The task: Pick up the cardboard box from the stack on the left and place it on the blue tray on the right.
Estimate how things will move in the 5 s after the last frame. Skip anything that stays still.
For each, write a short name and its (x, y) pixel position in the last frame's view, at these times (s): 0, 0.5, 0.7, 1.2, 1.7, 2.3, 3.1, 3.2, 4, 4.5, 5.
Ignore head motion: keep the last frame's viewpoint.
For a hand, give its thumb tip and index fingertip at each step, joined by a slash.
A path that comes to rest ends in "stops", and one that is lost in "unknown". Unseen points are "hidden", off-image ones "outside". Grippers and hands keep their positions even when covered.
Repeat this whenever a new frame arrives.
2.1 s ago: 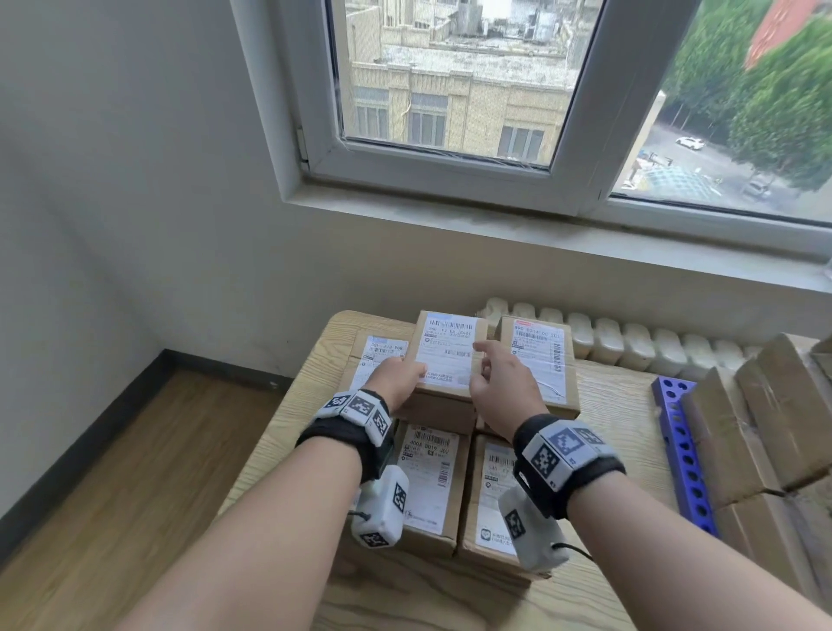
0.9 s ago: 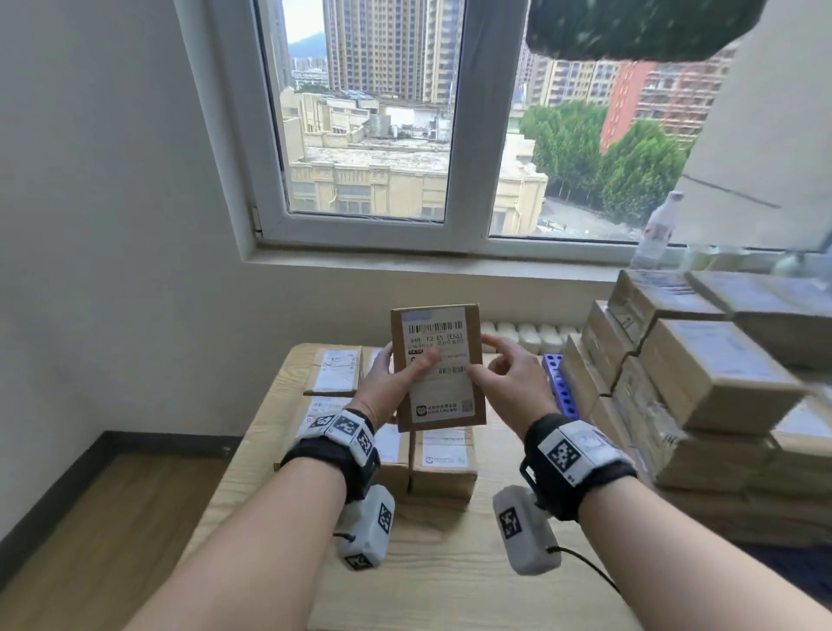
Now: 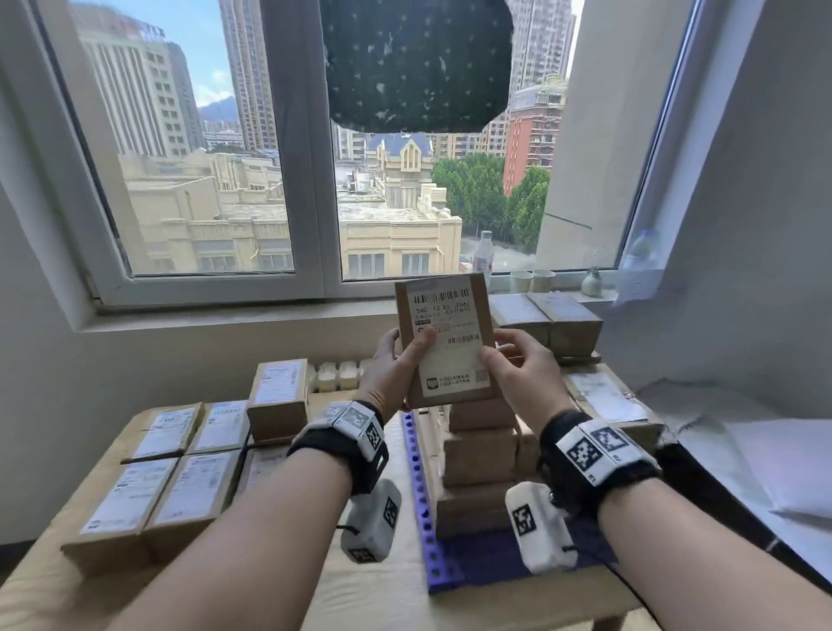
cardboard box with white shipping label: (446, 340) (573, 336) (582, 345) (543, 363) (533, 376) (539, 359) stops
left hand: (436, 327)/(416, 335) (595, 316)/(567, 353) (562, 313)/(560, 352) (522, 332)/(517, 325) (524, 346)/(514, 337) (532, 341)/(514, 326) (460, 377)/(450, 365) (442, 376)/(433, 363) (244, 390)/(246, 379) (246, 396)/(239, 387) (258, 396)/(257, 392)
right hand: (482, 346)/(487, 335) (622, 327)/(614, 322) (634, 323)/(619, 331) (573, 335)/(569, 357) (557, 351)/(554, 373) (570, 339)/(571, 332) (515, 362)/(509, 357) (487, 365)/(482, 361) (289, 387)/(293, 383) (299, 400)/(307, 394) (295, 398)/(310, 395)

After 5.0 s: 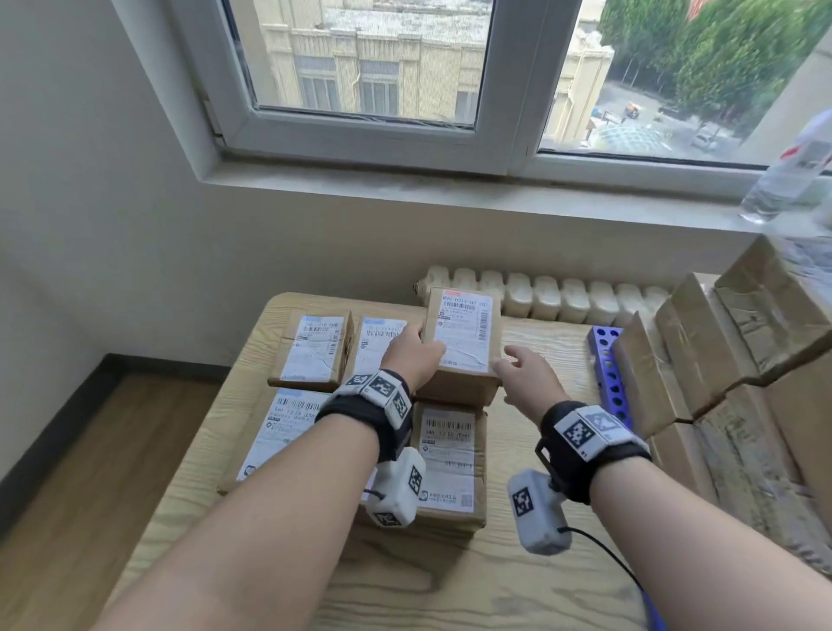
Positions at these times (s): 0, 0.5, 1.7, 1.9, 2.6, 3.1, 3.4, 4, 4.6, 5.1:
cardboard box with red-marked shipping label: (463, 341) (471, 359) outside outside outside outside outside outside stops
left hand: (438, 342)/(430, 328) (452, 347)/(429, 356) outside outside outside outside outside outside (808, 474)/(760, 410) (405, 508)/(396, 444)
right hand: (491, 358)/(502, 347) (505, 396)/(503, 377) outside unknown

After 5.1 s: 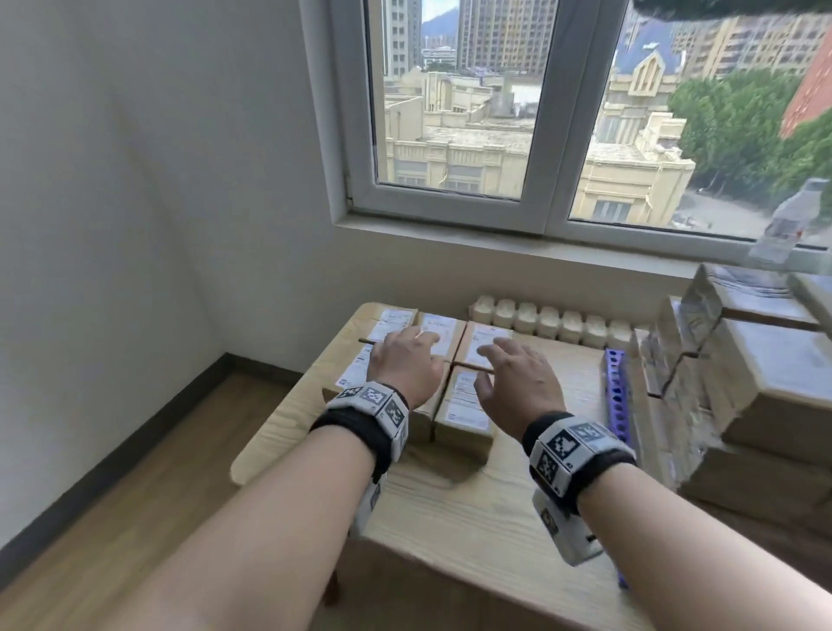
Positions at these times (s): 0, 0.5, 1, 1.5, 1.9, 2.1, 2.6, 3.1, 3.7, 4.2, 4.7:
cardboard box with white shipping label: (351, 375) (351, 375) (351, 375) (351, 375) (348, 382) (344, 379) (363, 362) (438, 329) (614, 276) (790, 224) (786, 241)
left hand: (437, 352)/(437, 331) (367, 358)/(365, 339) (363, 351)/(355, 338) (361, 367)/(347, 365) (345, 368)/(336, 372) (334, 350)/(336, 362) (356, 319)/(351, 327) (420, 279)/(419, 292) (595, 231)/(569, 246) (777, 202)/(770, 219) (773, 199)/(780, 229)
right hand: (478, 368)/(478, 345) (400, 373)/(405, 347) (382, 359)/(389, 350) (373, 364)/(381, 357) (363, 366)/(365, 366) (359, 366)/(357, 365) (385, 343)/(388, 340) (447, 313)/(469, 313) (654, 273)/(664, 263) outside outside

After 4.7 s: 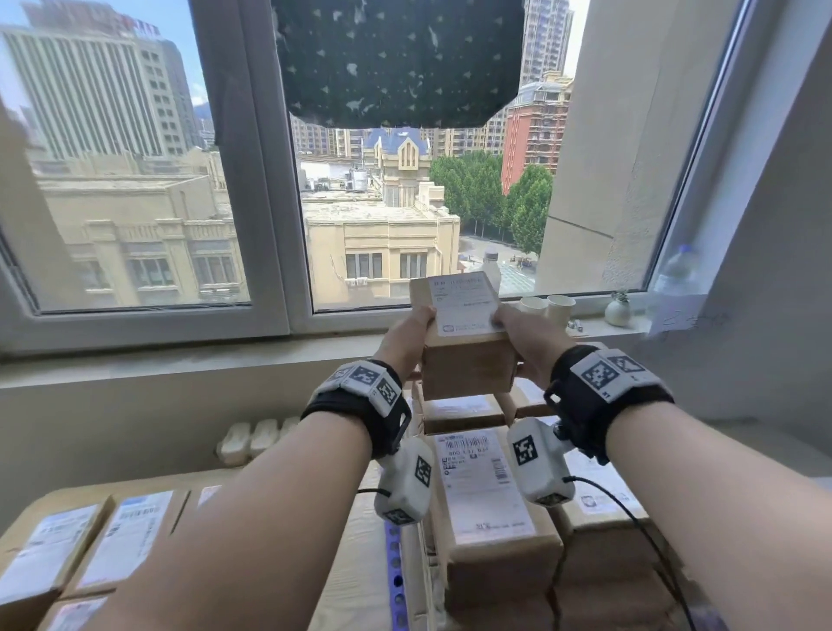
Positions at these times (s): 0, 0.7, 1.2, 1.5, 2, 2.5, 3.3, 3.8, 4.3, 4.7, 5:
cardboard box with white shipping label: (463, 330) (459, 355) (459, 355) (459, 354) (455, 361) stops
cardboard box with red-marked shipping label: (75, 614) (75, 614) (75, 614) (75, 614) (75, 614) (75, 614) (75, 614) (75, 614) (75, 614) outside outside
left hand: (429, 302)/(448, 327) (432, 327)/(448, 349) (437, 326)/(449, 352) (434, 321)/(436, 344) (408, 349)/(381, 344) (268, 483)/(247, 444) outside outside outside outside outside
right hand: (489, 315)/(486, 333) (490, 337)/(485, 351) (496, 339)/(493, 352) (488, 330)/(486, 341) (475, 363)/(474, 329) (322, 495)/(323, 441) outside outside outside outside outside

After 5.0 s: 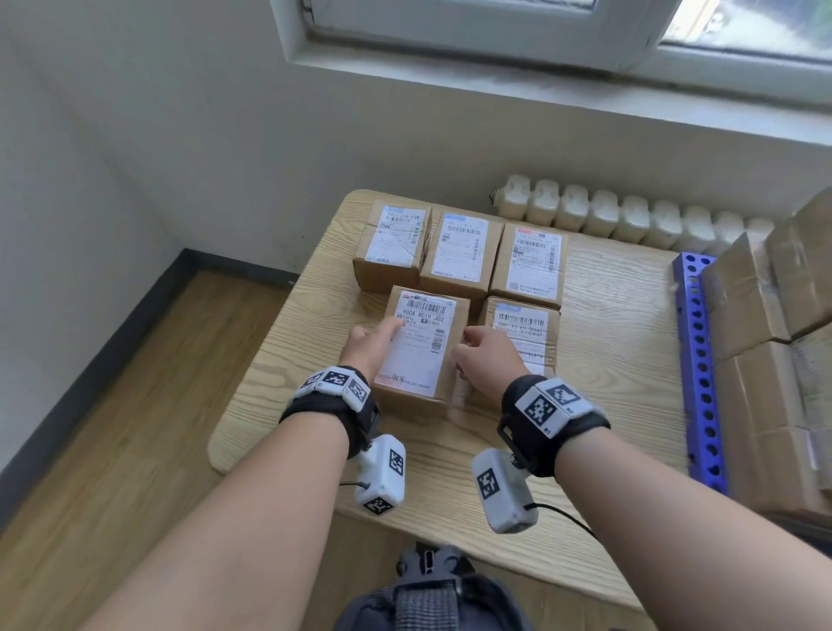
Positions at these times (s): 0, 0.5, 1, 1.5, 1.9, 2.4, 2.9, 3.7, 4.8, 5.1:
cardboard box with red-marked shipping label: (421, 347) (421, 366) (605, 282) outside hidden hidden outside outside outside outside
left hand: (409, 314)/(391, 337) (409, 349)/(387, 342) (610, 237)/(525, 230) outside unknown
right hand: (456, 351)/(443, 349) (467, 362)/(464, 336) (701, 270)/(691, 238) outside unknown

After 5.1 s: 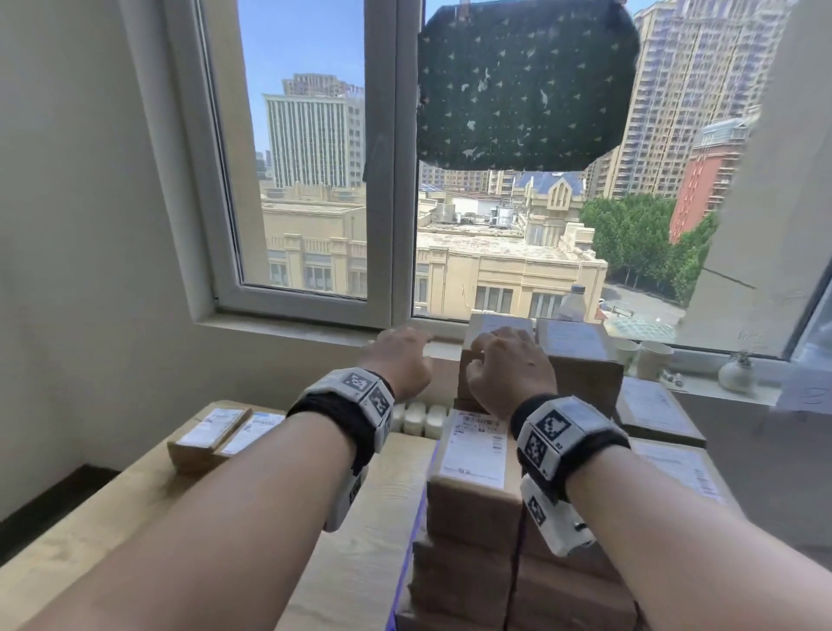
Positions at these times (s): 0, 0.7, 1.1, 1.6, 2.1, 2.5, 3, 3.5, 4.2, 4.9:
taped cardboard box with white shipping label: (256, 519) (256, 519) (256, 519) (256, 519) (259, 517) (247, 531) (229, 535) (245, 464) (387, 348) (661, 299)
left hand: (430, 355)/(432, 330) (223, 432)/(234, 419) (224, 454)/(230, 442) (245, 484)/(236, 473) (252, 494)/(244, 505) (247, 497)/(237, 507) (237, 497)/(228, 495) (230, 417)/(244, 420) (374, 292)/(385, 322) (624, 243)/(630, 286)
right hand: (474, 355)/(474, 347) (256, 448)/(267, 437) (260, 472)/(277, 469) (277, 497)/(293, 498) (268, 515)/(288, 518) (261, 517)/(299, 517) (236, 500)/(288, 513) (279, 434)/(295, 456) (424, 333)/(431, 350) (697, 293)/(666, 311)

